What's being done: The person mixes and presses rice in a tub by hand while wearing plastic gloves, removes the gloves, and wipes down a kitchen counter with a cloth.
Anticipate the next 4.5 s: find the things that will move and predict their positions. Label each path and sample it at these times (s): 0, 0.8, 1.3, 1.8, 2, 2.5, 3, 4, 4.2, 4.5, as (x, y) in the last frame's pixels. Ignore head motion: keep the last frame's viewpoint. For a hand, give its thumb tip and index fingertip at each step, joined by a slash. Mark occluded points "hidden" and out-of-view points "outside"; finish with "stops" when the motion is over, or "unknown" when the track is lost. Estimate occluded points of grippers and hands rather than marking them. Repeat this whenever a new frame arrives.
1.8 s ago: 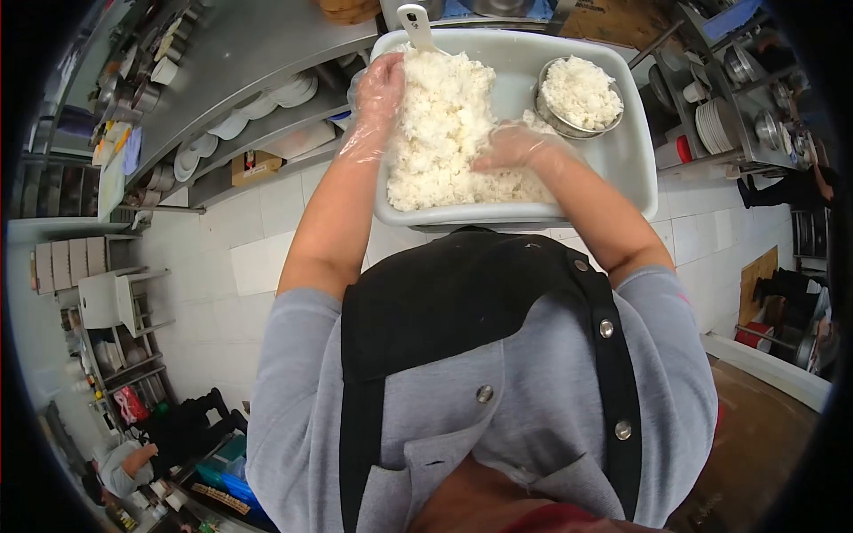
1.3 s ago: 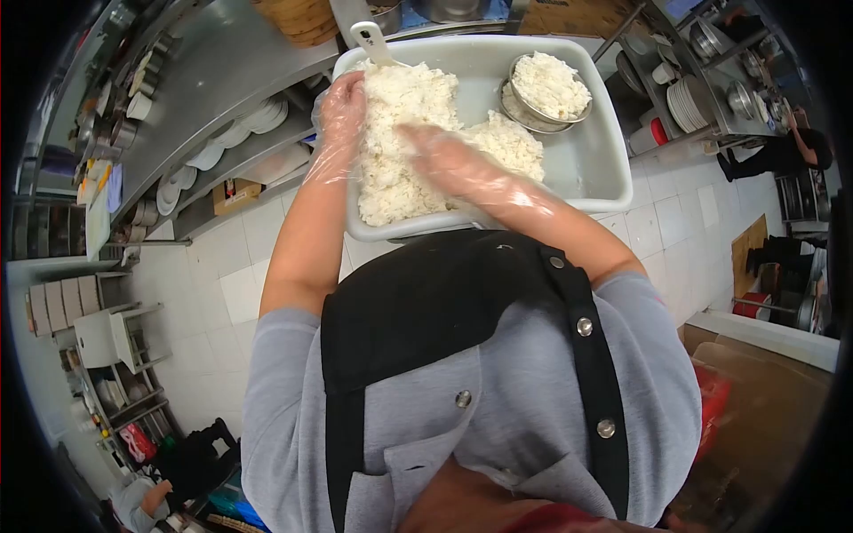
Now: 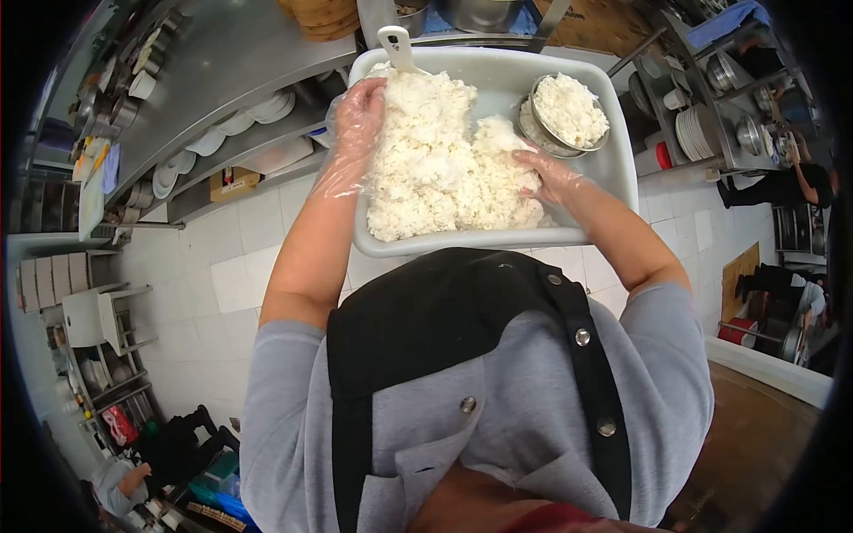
pile of cooked white rice: (437, 163) (422, 165) (432, 171) (430, 171) (420, 160) (439, 162) (434, 163) (421, 163) stops
left hand: (381, 90)/(383, 83) (379, 91)/(381, 85) (378, 91)/(382, 83) (377, 90)/(381, 83) (378, 90)/(382, 82) (377, 89)/(382, 83) (378, 92)/(384, 84) (385, 86)/(393, 80) (403, 94)/(403, 82) (394, 90)/(394, 84)
right hand: (514, 153)/(512, 144) (428, 157)/(423, 125) (447, 129)/(441, 103) (431, 121)/(451, 101) (438, 173)/(431, 153) (520, 175)/(524, 170) (492, 159)/(482, 184) (383, 152)/(394, 103) (400, 164)/(398, 122) (434, 179)/(416, 158)

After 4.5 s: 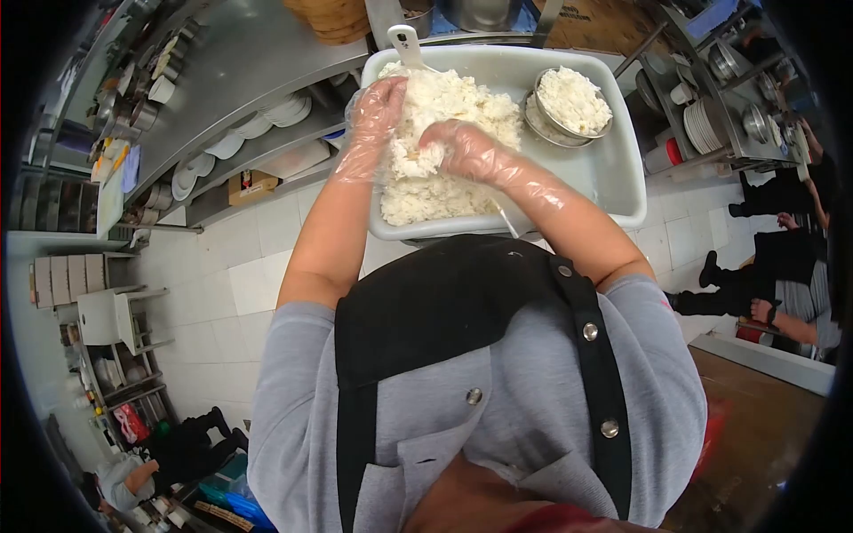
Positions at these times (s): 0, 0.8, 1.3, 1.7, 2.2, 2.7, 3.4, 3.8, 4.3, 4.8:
right hand: (442, 165)/(425, 146) (429, 109)/(438, 102) (484, 119)/(476, 100) (477, 145)/(473, 121) (468, 118)/(488, 90) (525, 146)/(532, 155) (502, 180)/(509, 143) (474, 196)/(470, 150) (404, 123)/(401, 94) (401, 97)/(404, 86)

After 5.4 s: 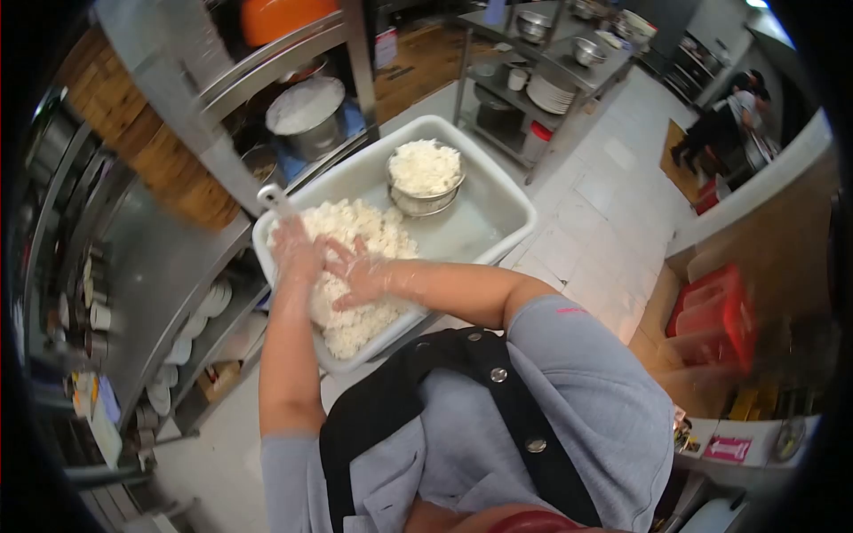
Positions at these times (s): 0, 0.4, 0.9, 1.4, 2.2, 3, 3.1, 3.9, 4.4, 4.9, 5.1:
left hand: (321, 235)/(294, 214) (306, 251)/(296, 241) (334, 230)/(303, 221) (340, 241)/(327, 236) (342, 235)/(355, 226) (362, 223)/(365, 219) (345, 217)/(349, 214) (356, 216)/(360, 212) (367, 208)/(368, 203) (411, 217)/(414, 212) (410, 225)/(412, 220)
right hand: (337, 307)/(324, 260) (383, 317)/(352, 310) (372, 256)/(357, 242) (384, 180)/(341, 216) (394, 193)/(335, 216) (404, 238)/(384, 212) (414, 235)/(394, 212) (388, 261)/(367, 226) (421, 307)/(394, 254) (455, 239)/(400, 227) (454, 240)/(399, 223)

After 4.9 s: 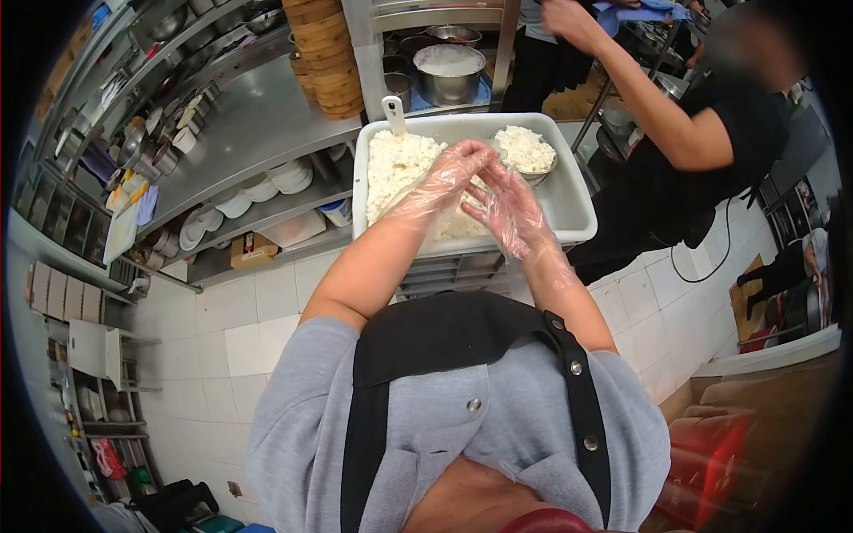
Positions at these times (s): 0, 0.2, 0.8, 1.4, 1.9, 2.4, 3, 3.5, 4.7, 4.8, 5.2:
left hand: (492, 151)/(497, 154) (489, 156)/(492, 157) (454, 135)/(458, 138) (469, 172)/(467, 181) (446, 166)/(446, 171) (447, 173)/(458, 180) (435, 160)/(447, 166) (403, 153)/(410, 156) (423, 167)/(426, 171) (412, 164)/(415, 166) (441, 168)/(448, 171)
right hand: (517, 168)/(482, 155) (516, 163)/(482, 150) (495, 177)/(465, 164) (468, 179)/(483, 143) (457, 206)/(452, 180) (522, 156)/(479, 142) (510, 152)/(473, 141) (494, 149)/(459, 141) (457, 158)/(443, 145) (461, 170)/(444, 155) (476, 162)/(456, 150)

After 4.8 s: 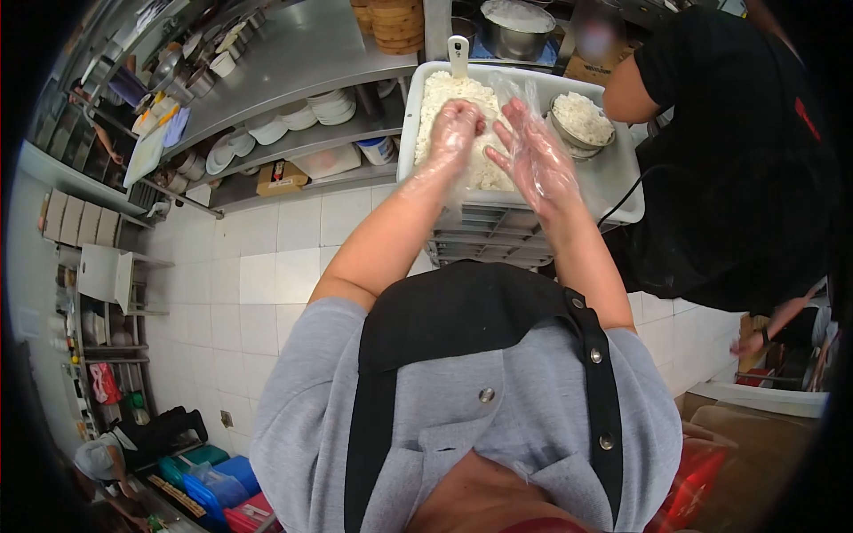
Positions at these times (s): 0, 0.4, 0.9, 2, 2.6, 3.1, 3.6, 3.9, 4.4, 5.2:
clear plastic glove: hidden hidden hidden hidden hidden hidden hidden hidden (512, 115) (513, 142)
left hand: (476, 106)/(478, 109) (509, 115)/(513, 121) (482, 105)/(486, 115) (500, 116)/(497, 114) (512, 121)/(518, 138) (503, 119)/(504, 125) (460, 64)/(465, 74) (483, 69)/(485, 75) (483, 42)/(500, 62) (507, 63)/(501, 88)
right hand: (534, 120)/(514, 103) (551, 116)/(527, 100) (547, 110)/(521, 93) (545, 120)/(529, 108) (596, 119)/(571, 100) (559, 104)/(537, 92) (569, 80)/(533, 60) (550, 75)/(513, 62) (537, 84)/(501, 76) (527, 125)/(506, 119)

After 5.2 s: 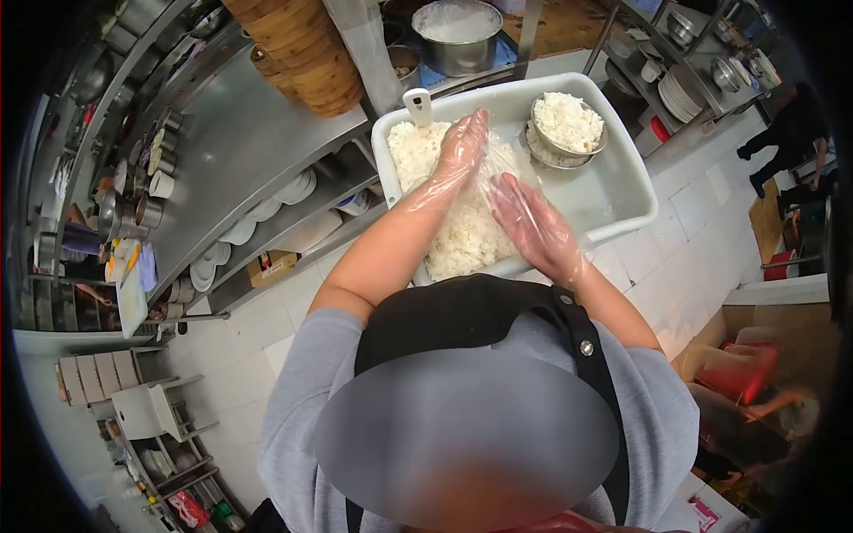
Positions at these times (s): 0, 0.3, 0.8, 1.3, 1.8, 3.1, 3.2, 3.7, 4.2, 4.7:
clear plastic glove: (522, 207) (530, 197) (504, 202) (535, 202) (533, 196) (587, 156) (592, 155) (519, 214) (522, 224) (522, 224)
left hand: (484, 107)/(484, 137) (494, 124)/(494, 123) (459, 103)/(464, 130) (506, 128)/(508, 129) (490, 120)/(489, 137) (409, 130)/(438, 135) (387, 129)/(439, 124) (378, 137)/(457, 119) (393, 143)/(470, 134) (403, 181)/(462, 153)
right hand: (535, 187)/(504, 178) (526, 171)/(502, 167) (494, 183)/(467, 172) (525, 161)/(486, 156) (515, 175)/(482, 161) (618, 136)/(615, 137) (608, 146)/(611, 150) (526, 239)/(533, 205) (496, 150)/(485, 152) (480, 139)/(481, 137)

